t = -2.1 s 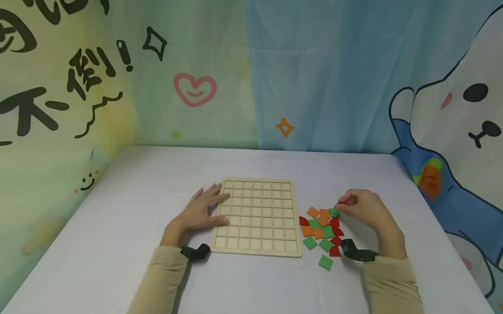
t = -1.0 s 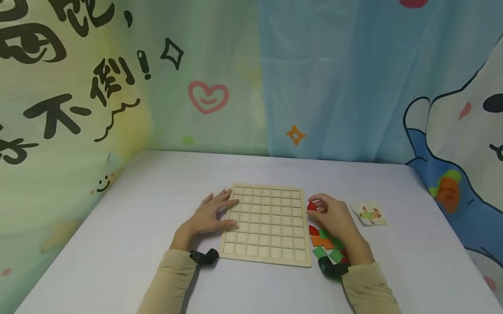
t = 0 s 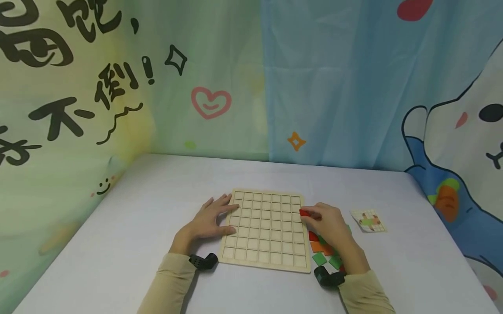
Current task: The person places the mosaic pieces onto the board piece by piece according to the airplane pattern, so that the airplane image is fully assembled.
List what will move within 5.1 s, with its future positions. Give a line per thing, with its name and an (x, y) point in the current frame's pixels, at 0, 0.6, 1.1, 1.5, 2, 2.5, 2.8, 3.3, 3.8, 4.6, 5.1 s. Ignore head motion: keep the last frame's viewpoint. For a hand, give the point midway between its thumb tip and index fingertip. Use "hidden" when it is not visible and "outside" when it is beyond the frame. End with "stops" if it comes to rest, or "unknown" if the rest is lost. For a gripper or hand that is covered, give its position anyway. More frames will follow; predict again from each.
right hand: (305, 213) (298, 214) (300, 215) (301, 214) (301, 215) (302, 216) (304, 216) (312, 221) (326, 227) (326, 226) (324, 224)

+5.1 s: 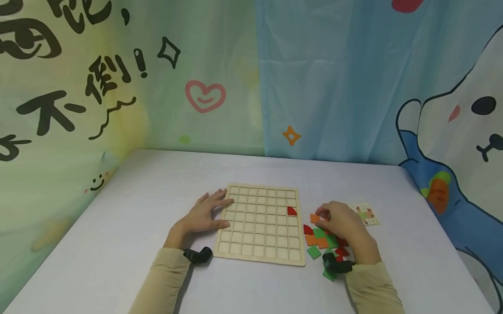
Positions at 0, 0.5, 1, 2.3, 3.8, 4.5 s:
orange square tile: (315, 219) (313, 217) (311, 215) (295, 221) stops
right hand: (319, 218) (318, 217) (316, 214) (301, 219) stops

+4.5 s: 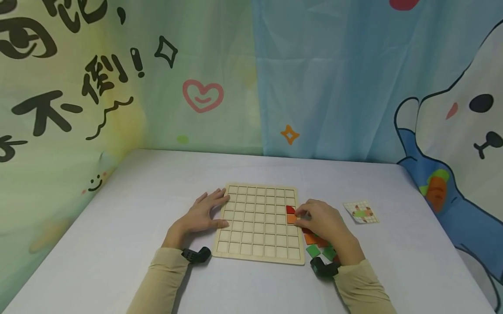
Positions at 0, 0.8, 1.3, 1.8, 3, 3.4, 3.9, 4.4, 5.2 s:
red quarter-circle tile: (306, 228) (306, 228) (305, 226) (307, 229) (306, 222) (306, 221) (305, 222) (305, 220) (297, 224)
right hand: (300, 218) (309, 223) (307, 224) (309, 221) (309, 223) (311, 222) (311, 221) (310, 217) (304, 220)

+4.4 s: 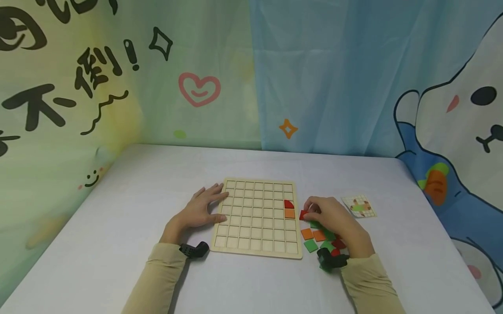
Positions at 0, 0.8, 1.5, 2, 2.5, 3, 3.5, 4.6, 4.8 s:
red quarter-circle tile: (303, 215) (295, 219) (290, 223) stops
right hand: (308, 213) (302, 216) (297, 219) (295, 218) (295, 222) (295, 221) (295, 223) (303, 212) (317, 208)

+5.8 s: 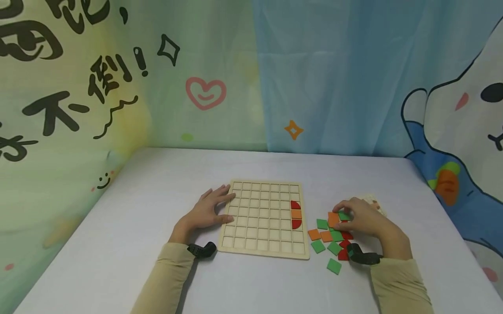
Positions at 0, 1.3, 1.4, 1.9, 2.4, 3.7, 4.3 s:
orange square tile: (333, 217) (333, 210) (333, 209) (332, 208) (331, 208) (331, 208) (329, 204)
right hand: (337, 220) (336, 209) (337, 208) (336, 207) (336, 207) (334, 206) (332, 201)

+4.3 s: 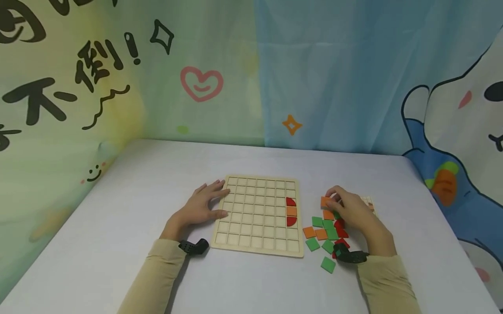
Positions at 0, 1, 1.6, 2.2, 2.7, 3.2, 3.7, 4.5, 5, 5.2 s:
orange square tile: (326, 202) (322, 203) (317, 204) (315, 204) (313, 203) (304, 202) (293, 204) (285, 209) stops
right hand: (329, 200) (324, 199) (322, 199) (320, 201) (318, 200) (309, 200) (298, 203) (290, 208) stops

